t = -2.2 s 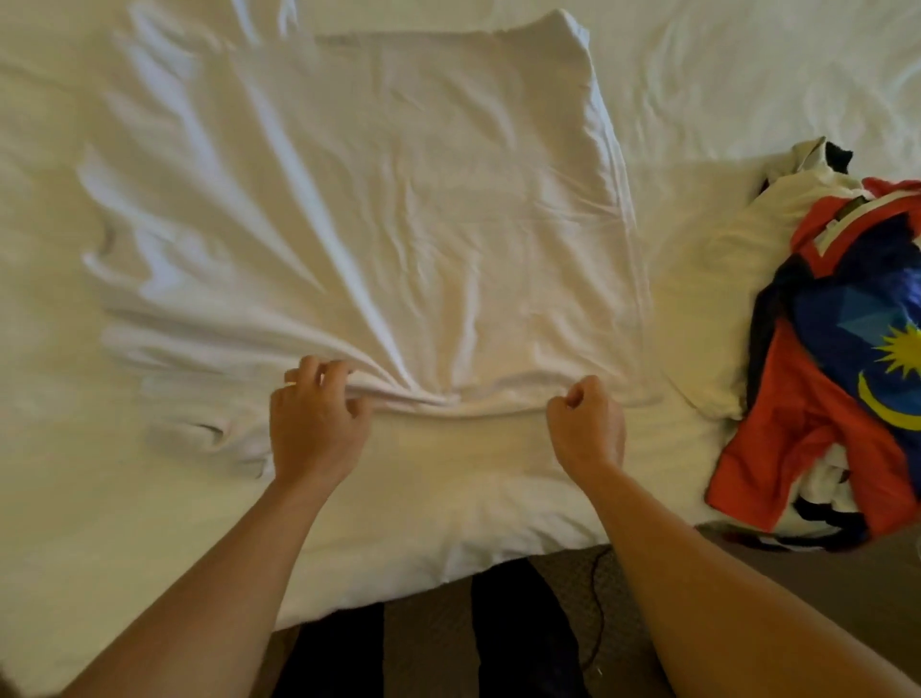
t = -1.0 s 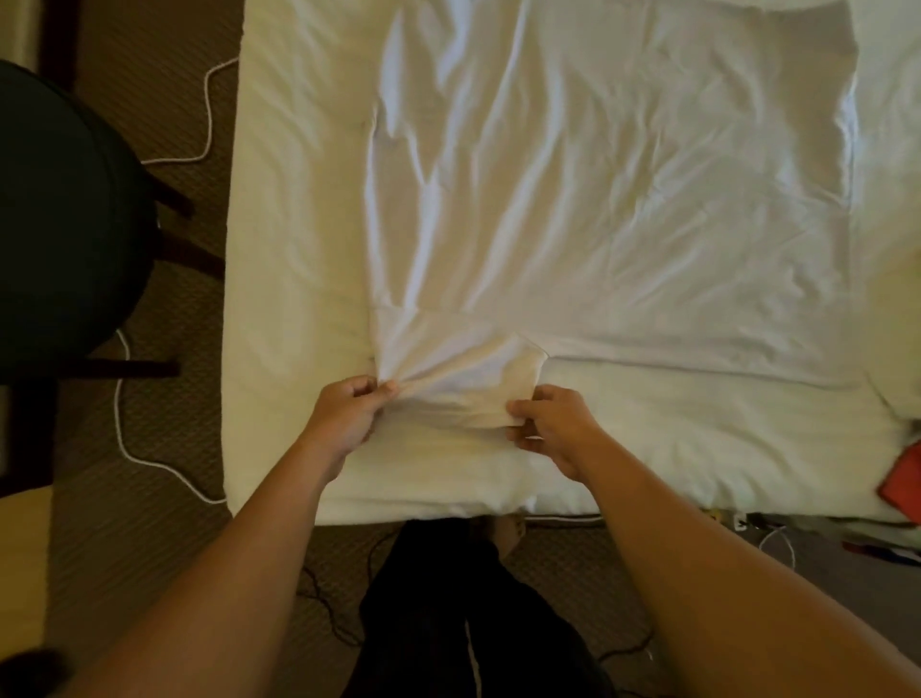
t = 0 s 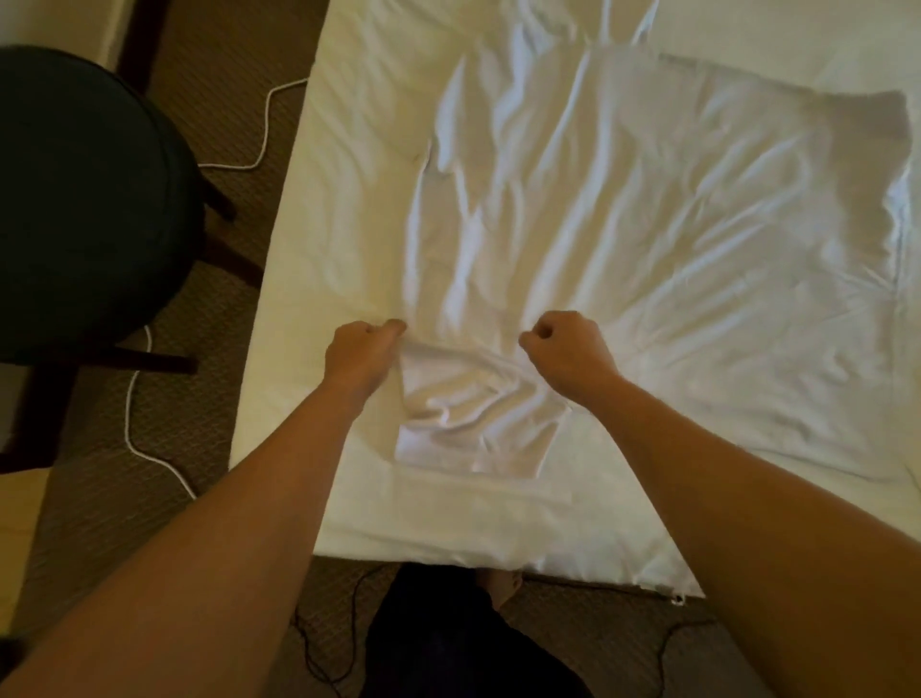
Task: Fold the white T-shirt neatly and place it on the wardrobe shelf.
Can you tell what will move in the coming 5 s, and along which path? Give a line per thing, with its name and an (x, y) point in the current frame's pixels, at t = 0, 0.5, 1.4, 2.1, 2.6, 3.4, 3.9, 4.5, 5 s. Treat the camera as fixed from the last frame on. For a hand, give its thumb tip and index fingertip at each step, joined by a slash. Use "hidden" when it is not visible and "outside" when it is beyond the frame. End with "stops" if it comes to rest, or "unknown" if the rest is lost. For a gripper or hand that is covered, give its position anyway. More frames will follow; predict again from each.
white T-shirt with colorful print: (648, 252) (601, 180) (589, 176) (633, 230) (655, 236) (670, 234) (680, 210) (684, 185) (684, 182)
left hand: (405, 319)/(395, 349) (411, 190)/(424, 219) (387, 280)/(386, 302) (435, 414)/(423, 410) (502, 417)/(491, 387) (534, 423)/(556, 402) (570, 319)/(595, 330) (591, 203)/(605, 213) (594, 187)/(605, 198)
right hand: (531, 339)/(541, 357) (440, 111)/(441, 113) (424, 138)/(415, 114) (543, 423)/(552, 418) (699, 444)/(693, 424) (864, 507)/(853, 472) (861, 406)/(848, 406) (892, 281)/(868, 287) (893, 266)/(868, 270)

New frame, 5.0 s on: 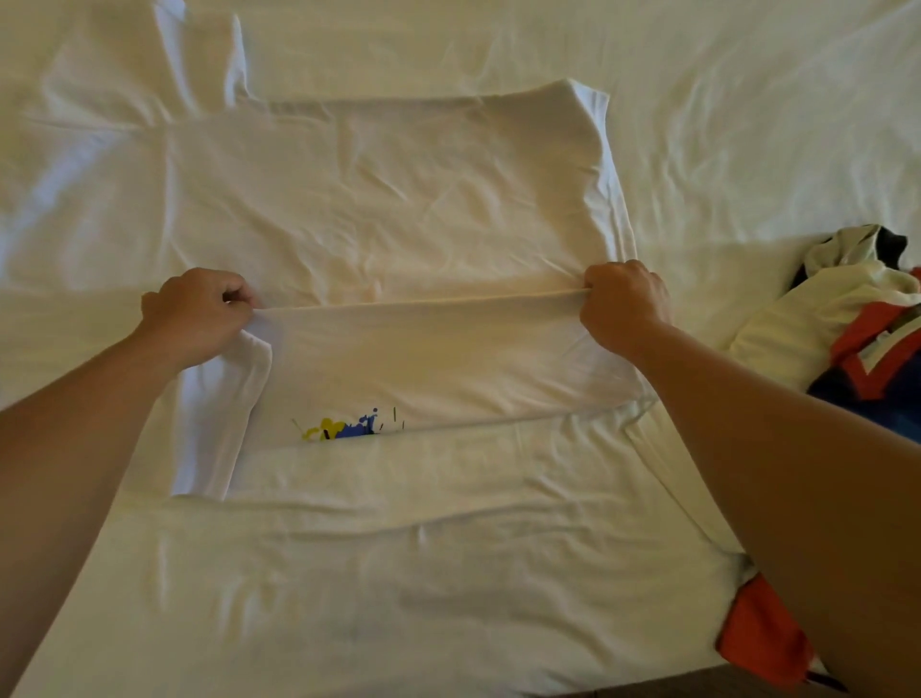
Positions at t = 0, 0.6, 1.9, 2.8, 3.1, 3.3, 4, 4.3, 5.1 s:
white T-shirt with colorful print: (331, 273) (344, 274) (283, 289) (239, 273) (218, 276) (191, 286) (213, 272) (224, 268) (234, 288)
left hand: (232, 308)/(253, 315) (310, 331)/(283, 274) (107, 335)/(98, 344) outside (6, 425)/(2, 423) outside (105, 409)/(50, 353) (103, 406)/(50, 352) (12, 410)/outside
right hand: (606, 292)/(592, 295) (576, 321)/(578, 279) (308, 353)/(330, 337) (155, 245)/(154, 220) (66, 267)/(40, 236) (48, 230)/(60, 226) (106, 283)/(93, 227) (114, 225)/(73, 194) (246, 394)/(235, 388)

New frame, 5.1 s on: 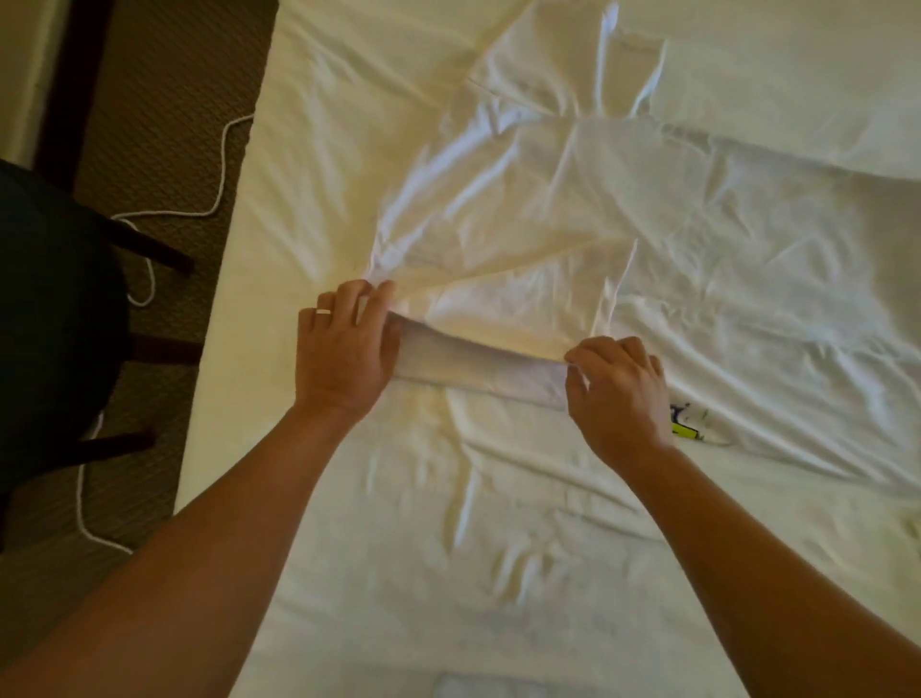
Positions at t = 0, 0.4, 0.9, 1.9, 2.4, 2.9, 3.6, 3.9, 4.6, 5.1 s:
white T-shirt with colorful print: (655, 281) (664, 286) (664, 287) (656, 287) (675, 292) (661, 399) (665, 391) (656, 396) (688, 441) (651, 455)
left hand: (388, 323)/(380, 281) (374, 321)/(387, 312) (378, 352)/(384, 348) (512, 410)/(527, 354) (504, 390)/(521, 361) (496, 533)/(521, 490) (623, 270)/(630, 237) (605, 254)/(625, 217) (613, 354)/(608, 364) (585, 432)/(573, 443)
right hand: (585, 374)/(577, 365) (606, 387)/(596, 383) (611, 407)/(601, 402) (728, 463)/(734, 406) (863, 467)/(858, 412) (862, 598)/(843, 529) (860, 328)/(860, 290) (845, 317)/(864, 264) outside outside/(902, 497)

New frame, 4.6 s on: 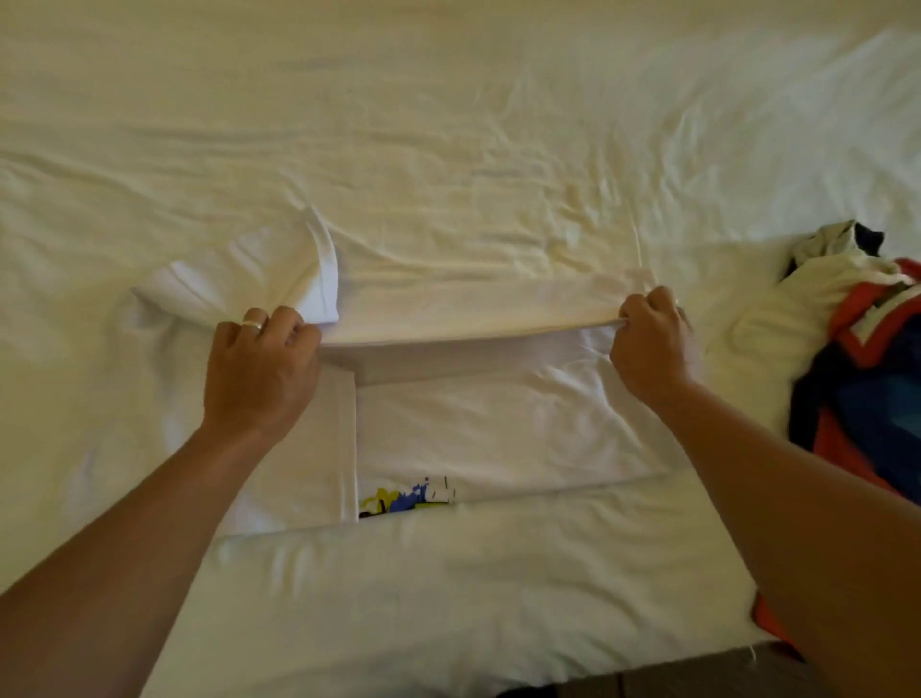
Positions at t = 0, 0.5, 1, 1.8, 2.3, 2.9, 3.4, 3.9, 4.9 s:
white T-shirt with colorful print: (396, 396) (381, 419) (387, 414) (373, 408) (363, 408) (299, 434) (330, 432) (298, 431) (316, 419)
left hand: (291, 341)/(291, 351) (311, 418)/(308, 431) (441, 379)/(424, 335) (376, 404)/(354, 360) (167, 455)/(140, 423) (134, 454)/(157, 468) (151, 492)/(144, 513) (72, 410)/(74, 421) (150, 406)/(166, 345)
right hand: (642, 333)/(631, 323) (643, 393)/(630, 384) (533, 350)/(540, 323) (435, 335)/(443, 326) (320, 312)/(332, 305) (187, 495)/(217, 495) (302, 486)/(301, 490) (219, 414)/(227, 423) (155, 531)/(199, 473)

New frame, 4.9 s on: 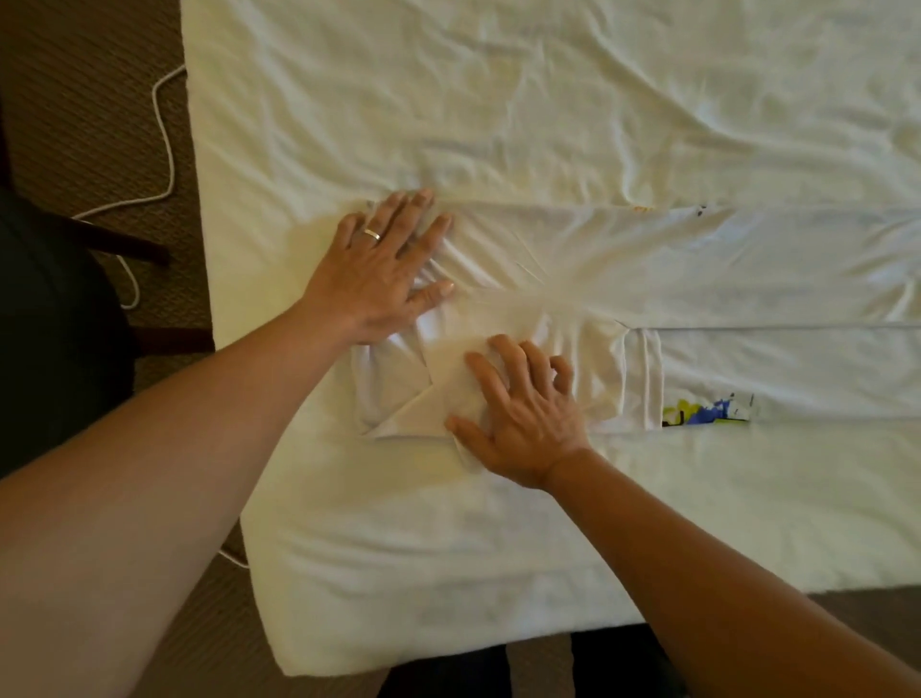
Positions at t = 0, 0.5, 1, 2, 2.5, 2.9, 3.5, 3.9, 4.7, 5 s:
white T-shirt with colorful print: (662, 317) (692, 323) (690, 320) (688, 319) (669, 323) (699, 318) (757, 322) (660, 327) (507, 331) (514, 324)
left hand: (447, 284)/(441, 213) (434, 277)/(429, 237) (446, 219)/(424, 218) (498, 261)/(468, 190) (744, 394)/(719, 347) (915, 421)/(907, 383) outside (788, 414)/(790, 424) (359, 430)/(362, 459) (410, 355)/(384, 323)
right hand: (456, 418)/(479, 363) (509, 415)/(525, 416) (648, 233)/(639, 235) (572, 295)/(585, 236) (820, 269)/(822, 239) outside outside (788, 199)/(800, 185) (380, 212)/(386, 229) (485, 190)/(484, 205)

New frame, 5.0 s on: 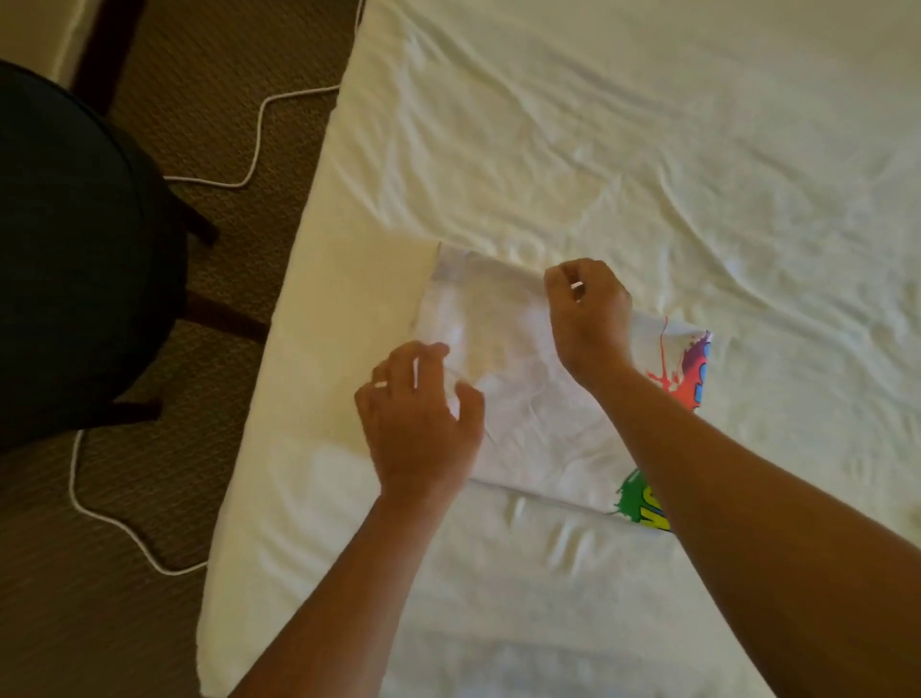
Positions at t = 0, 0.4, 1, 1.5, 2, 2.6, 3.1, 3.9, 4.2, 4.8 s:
white T-shirt with colorful print: (554, 389) (544, 387) (545, 390) (542, 393) (731, 221) (538, 465) (536, 461) (549, 467) (615, 449) hidden
left hand: (458, 388)/(441, 353) (499, 339)/(480, 281) (487, 400)/(470, 349) (492, 284)/(477, 274) (573, 193)/(538, 174) (445, 584)/(429, 572) (507, 394)/(498, 340) (439, 421)/(429, 414) (476, 364)/(456, 339) unknown
right hand: (558, 271)/(552, 283) (632, 386)/(657, 342) (610, 448)/(616, 403) (663, 340)/(666, 338) (906, 258)/(895, 257) (659, 580)/(658, 571) (594, 431)/(595, 383) (653, 465)/(657, 468) (753, 422)/(755, 426) unknown

